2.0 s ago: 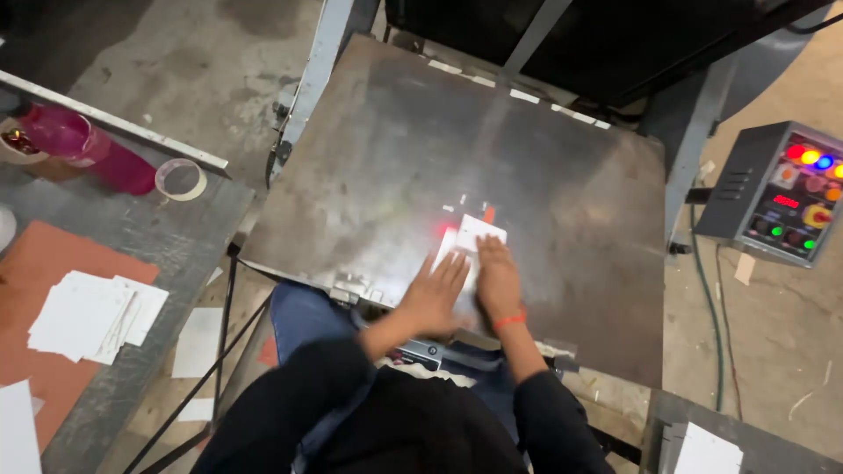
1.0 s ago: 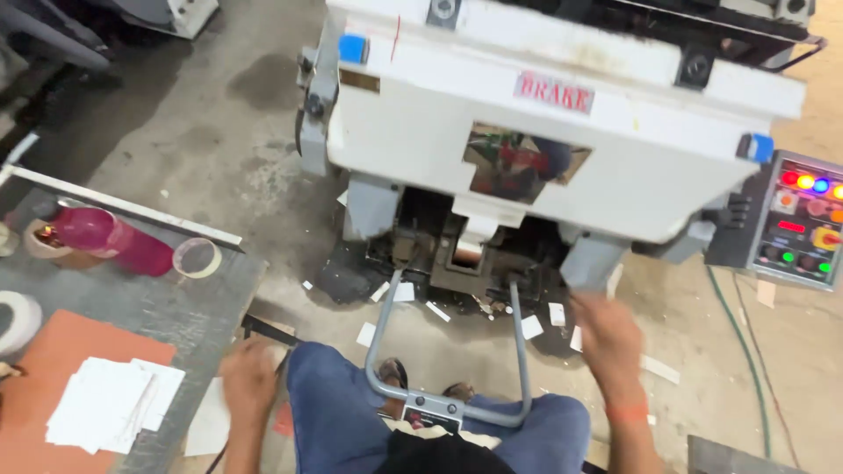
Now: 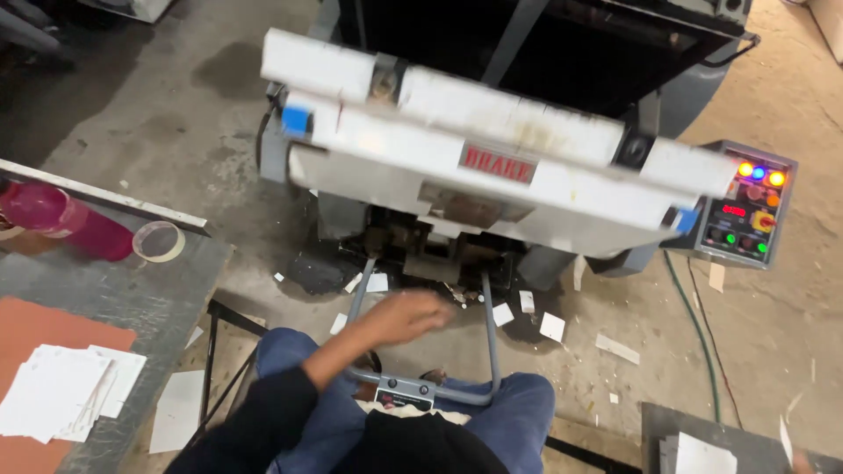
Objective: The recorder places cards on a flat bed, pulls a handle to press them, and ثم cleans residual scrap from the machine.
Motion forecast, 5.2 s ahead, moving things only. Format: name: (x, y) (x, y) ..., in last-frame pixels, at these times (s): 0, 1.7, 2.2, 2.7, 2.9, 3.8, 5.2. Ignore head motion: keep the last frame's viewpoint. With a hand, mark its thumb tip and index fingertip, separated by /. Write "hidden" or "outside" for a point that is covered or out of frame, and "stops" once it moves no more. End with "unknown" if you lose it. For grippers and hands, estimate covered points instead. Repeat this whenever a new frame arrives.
white die-cut card: hidden hidden hidden (466, 124) (466, 124) (441, 343) (495, 302)
white die-cut card: (705, 457) hidden hidden (728, 439) outside stops
left hand: (440, 323)/(444, 317) (263, 343)/(263, 336) (387, 395)/(373, 382) (387, 388)/(393, 374) (378, 395)/(388, 369) (435, 404)/(437, 344) (424, 307)/(442, 307)

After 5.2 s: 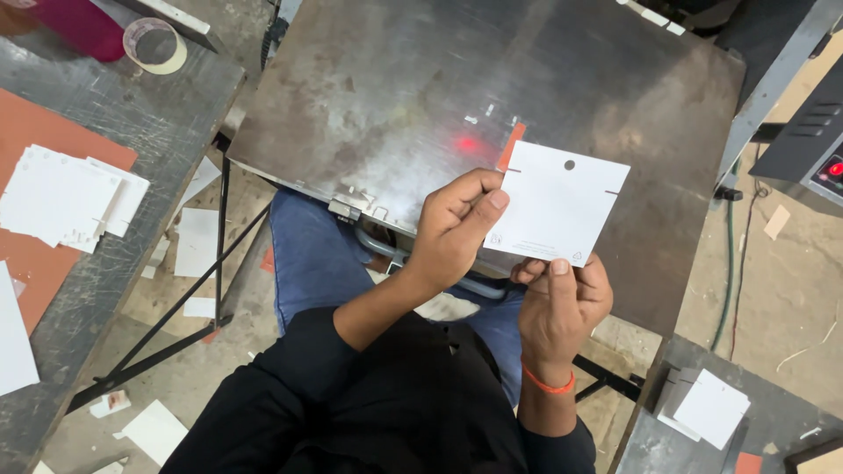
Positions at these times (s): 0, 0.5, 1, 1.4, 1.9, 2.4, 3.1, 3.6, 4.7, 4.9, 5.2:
white die-cut card: (557, 204) (565, 206) (563, 202) (558, 210) (539, 224) (537, 222) (535, 220) (544, 217) (536, 219) (544, 217) (552, 218)
left hand: (499, 194)/(518, 199) (505, 199)/(519, 202) (502, 197)/(519, 200) (509, 222)/(516, 220) (505, 259)/(516, 269) (505, 255)/(515, 267) (499, 239)/(511, 255) (496, 212)/(501, 224) (499, 212)/(507, 226) (502, 212)/(510, 227) (509, 218)/(513, 231)
right hand: (564, 260)/(553, 252) (565, 258)/(557, 249) (564, 258)/(553, 248) (565, 259)/(556, 250) (574, 263)/(559, 258) (573, 263)/(560, 257) (558, 261)/(551, 255) (511, 272)/(500, 262) (513, 269)/(504, 258) stops

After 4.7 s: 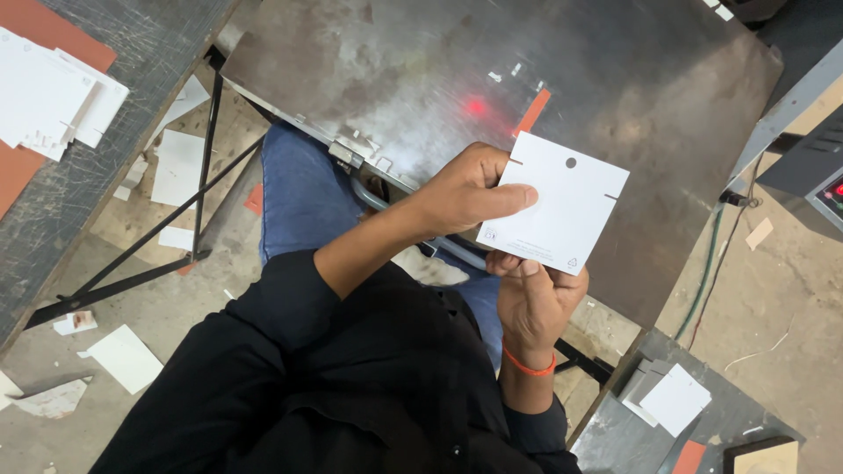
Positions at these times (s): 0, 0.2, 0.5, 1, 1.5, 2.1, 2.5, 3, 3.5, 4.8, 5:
white die-cut card: (555, 203) (563, 202) (570, 204) (567, 203) (570, 203) (571, 203) (573, 204) (581, 202) (582, 206) (580, 202) (577, 201)
left hand: (528, 194)/(533, 211) (532, 195)/(537, 212) (539, 203)/(540, 218) (536, 199)/(532, 216) (540, 202)/(538, 218) (542, 201)/(540, 217) (543, 208)/(541, 224) (549, 207)/(557, 214) (550, 204)/(558, 217) (546, 206)/(553, 213) (544, 206)/(552, 211)
right hand: (532, 259)/(523, 245) (534, 259)/(529, 243) (537, 258)/(529, 242) (536, 258)/(531, 241) (537, 260)/(532, 243) (541, 259)/(533, 245) (540, 257)/(533, 244) (552, 259)/(543, 235) (552, 263)/(543, 243) (548, 256)/(540, 238) (546, 254)/(538, 235)

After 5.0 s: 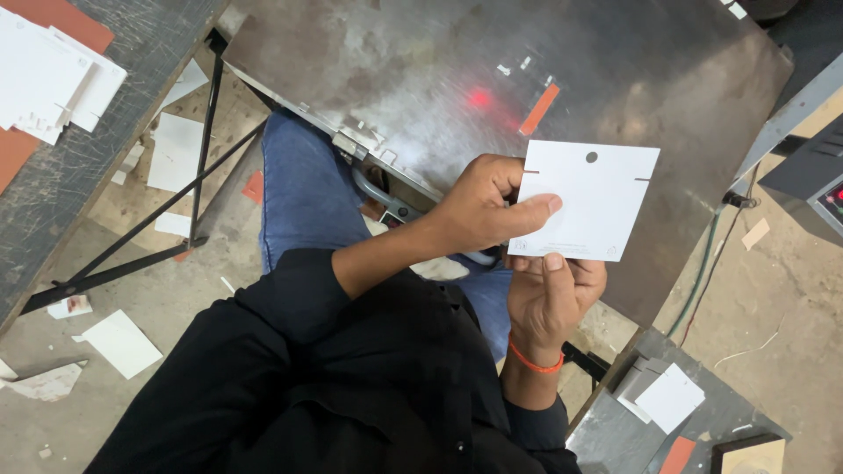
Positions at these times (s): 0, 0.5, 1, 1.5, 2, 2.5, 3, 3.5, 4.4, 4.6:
white die-cut card: (585, 200) (402, 212) (63, 116) outside (11, 81) (11, 81) hidden hidden hidden hidden
left hand: (552, 205)/(560, 210) (378, 204)/(378, 191) (42, 166)/(2, 134) outside outside (118, 101)/(121, 94) (456, 124)/(457, 123) (421, 147)/(424, 153) (457, 164)/(462, 165) (453, 166)/(460, 166)
right hand: (553, 253)/(545, 235) (447, 261)/(443, 258) (462, 296)/(465, 287) (535, 333)/(533, 330) (501, 300)/(503, 298) (482, 313)/(484, 309) outside outside outside outside

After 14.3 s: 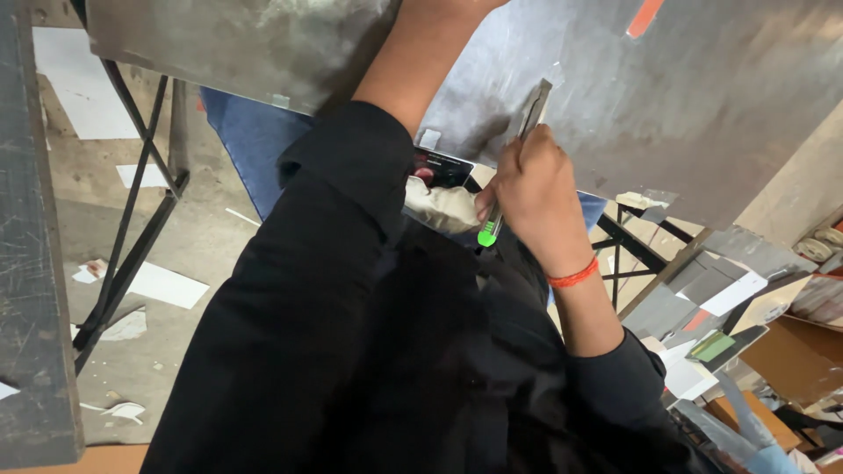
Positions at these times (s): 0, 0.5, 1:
metal utility knife with green end: (516, 161) (537, 147) (544, 131)
right hand: (510, 143)/(514, 162) (543, 171)/(557, 129) (549, 163)/(560, 123)

